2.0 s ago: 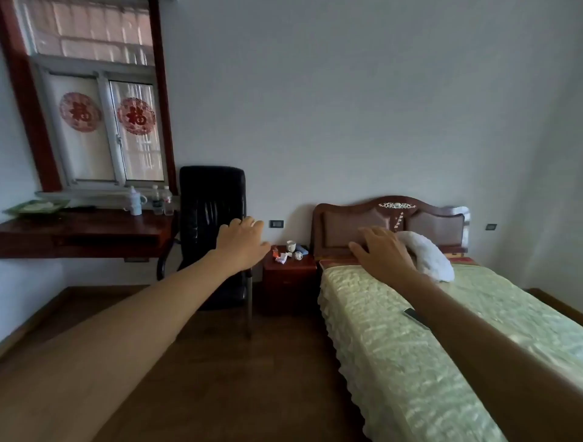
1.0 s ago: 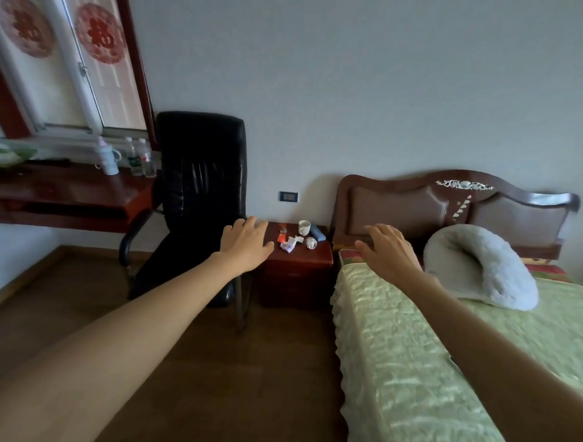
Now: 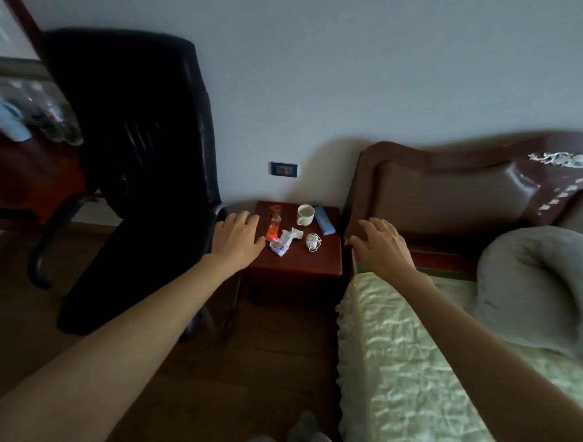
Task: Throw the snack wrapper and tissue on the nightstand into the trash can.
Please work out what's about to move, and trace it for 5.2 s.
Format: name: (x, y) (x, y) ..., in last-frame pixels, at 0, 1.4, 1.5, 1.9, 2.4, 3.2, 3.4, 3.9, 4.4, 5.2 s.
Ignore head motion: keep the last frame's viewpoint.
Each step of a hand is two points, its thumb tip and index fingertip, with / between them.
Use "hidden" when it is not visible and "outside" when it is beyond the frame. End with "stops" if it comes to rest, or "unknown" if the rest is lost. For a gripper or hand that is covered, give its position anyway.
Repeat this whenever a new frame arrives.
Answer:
red snack wrapper: (274, 224) (274, 224) (274, 224) (274, 224) (274, 222) (259, 215) (243, 219) (193, 308) outside outside
crumpled white tissue: (292, 235) (292, 235) (292, 235) (292, 235) (290, 233) (290, 214) (283, 216) (235, 277) (147, 376) outside
left hand: (263, 235)/(254, 213) (268, 228)/(262, 222) (267, 232)/(261, 226) (268, 237)/(262, 232) (275, 233)/(267, 223) (262, 222)/(256, 216) (250, 230)/(241, 222) (210, 327)/(191, 317) outside outside
right hand: (354, 236)/(363, 219) (298, 223)/(300, 218) (295, 226)/(296, 222) (286, 236)/(289, 230) (291, 235)/(291, 232) (288, 213)/(289, 214) (280, 217)/(281, 215) (235, 280)/(233, 275) (151, 387)/(139, 374) outside

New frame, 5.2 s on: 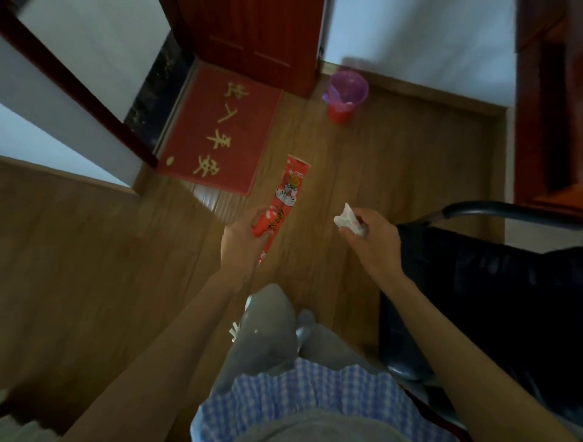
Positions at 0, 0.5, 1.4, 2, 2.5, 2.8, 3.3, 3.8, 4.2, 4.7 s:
red snack wrapper: (282, 202) (280, 74) (360, 15) (355, 43) (349, 82) (344, 95) stops
crumpled white tissue: (349, 221) (333, 92) (404, 24) (397, 37) (389, 81) (384, 86) (368, 84) (349, 88) (354, 88) (354, 88)
left hand: (271, 233)/(271, 206) (264, 94)/(270, 72) (352, 16)/(359, 2) (351, 35)/(354, 29) (350, 74)/(348, 70) (346, 88)/(345, 86) (347, 69)/(346, 65) (338, 64)/(337, 61) (345, 36)/(343, 32) outside
right hand: (339, 226)/(346, 216) (323, 88)/(332, 83) (400, 15)/(402, 16) (399, 25)/(398, 30) (389, 71)/(390, 75) (383, 77)/(385, 79) (370, 72)/(369, 77) (348, 81)/(353, 79) (367, 46)/(369, 47) outside

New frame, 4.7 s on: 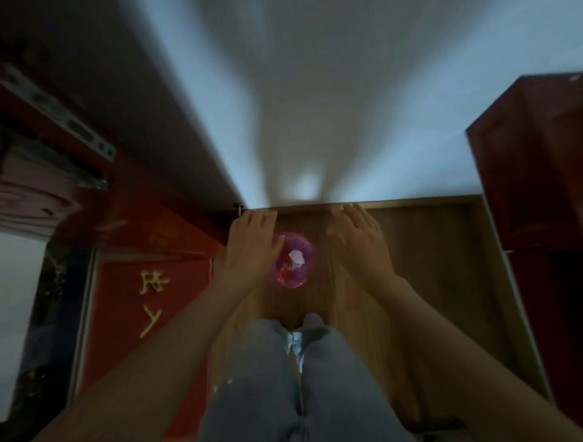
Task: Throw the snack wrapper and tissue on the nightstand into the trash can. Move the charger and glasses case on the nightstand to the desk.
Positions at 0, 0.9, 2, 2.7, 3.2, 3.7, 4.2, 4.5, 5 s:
left hand: (281, 235)/(272, 213) (450, 405)/(479, 362) unknown
right hand: (330, 230)/(335, 212) outside unknown

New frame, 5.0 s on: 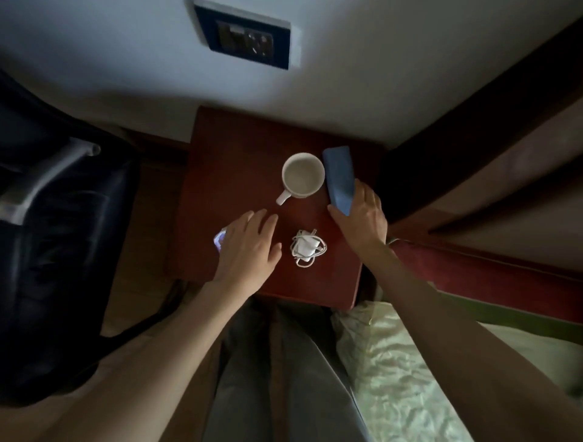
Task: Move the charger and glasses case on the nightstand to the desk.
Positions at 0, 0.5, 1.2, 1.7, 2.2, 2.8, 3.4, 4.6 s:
white charger with cable: (308, 247) (308, 247) (317, 247) (294, 244) (124, 373) hidden hidden hidden
blue glasses case: (339, 179) (342, 176) (355, 223) (352, 225) (257, 296) outside outside hidden
left hand: (278, 243)/(271, 216) (300, 248)/(292, 223) (315, 260)/(320, 232) (304, 254)/(295, 224) (160, 378)/(106, 336) unknown
right hand: (330, 208)/(358, 183) (331, 202)/(360, 181) (345, 250)/(373, 226) (344, 256)/(371, 224) (270, 350)/(291, 279) outside unknown

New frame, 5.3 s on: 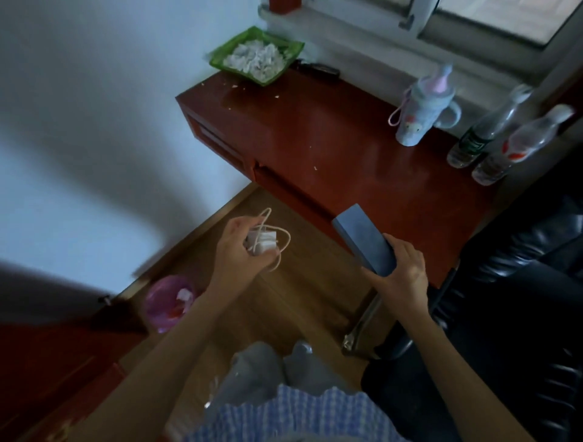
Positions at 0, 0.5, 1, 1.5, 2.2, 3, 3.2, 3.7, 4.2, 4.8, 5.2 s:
white charger with cable: (265, 242) (287, 166) (299, 130) (333, 136) (364, 147) (387, 170) (401, 185) (433, 207) stops
blue glasses case: (364, 240) (363, 178) (358, 146) (401, 161) (443, 177) stops
left hand: (277, 253)/(263, 220) (296, 169)/(288, 144) (303, 128)/(302, 107) (340, 133)/(340, 116) (370, 146)/(377, 128) (392, 168)/(404, 151) (403, 184)/(417, 169) (432, 208)/(450, 195) (435, 211)/(457, 198) (435, 207)/(456, 184) (441, 186)/(456, 168)
right hand: (362, 268)/(385, 235) (359, 200)/(379, 172) (353, 163)/(373, 141) (397, 177)/(416, 157) (447, 192)/(456, 170) (445, 204)/(467, 196) (432, 223)/(455, 222) (412, 242)/(439, 243) (414, 239)/(439, 241) stops

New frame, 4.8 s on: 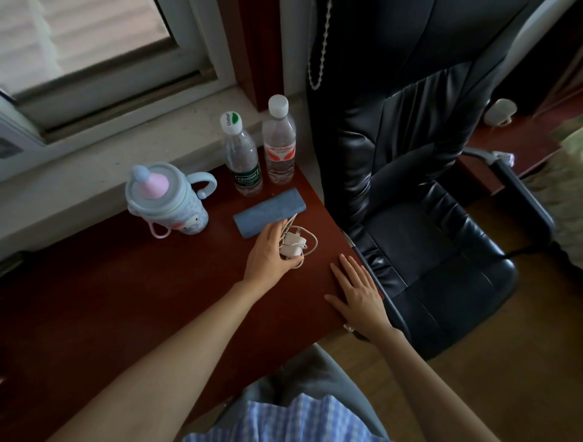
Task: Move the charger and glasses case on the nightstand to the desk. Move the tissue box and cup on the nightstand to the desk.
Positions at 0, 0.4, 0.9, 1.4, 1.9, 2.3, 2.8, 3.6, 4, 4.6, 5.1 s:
left hand: (302, 256)/(286, 218) (286, 243)/(270, 211) (251, 279)/(246, 249) (288, 310)/(289, 277) outside outside outside outside outside outside outside
right hand: (325, 293)/(334, 261) (325, 294)/(333, 261) (320, 299)/(334, 275) (404, 386)/(423, 363) outside outside outside outside outside outside outside

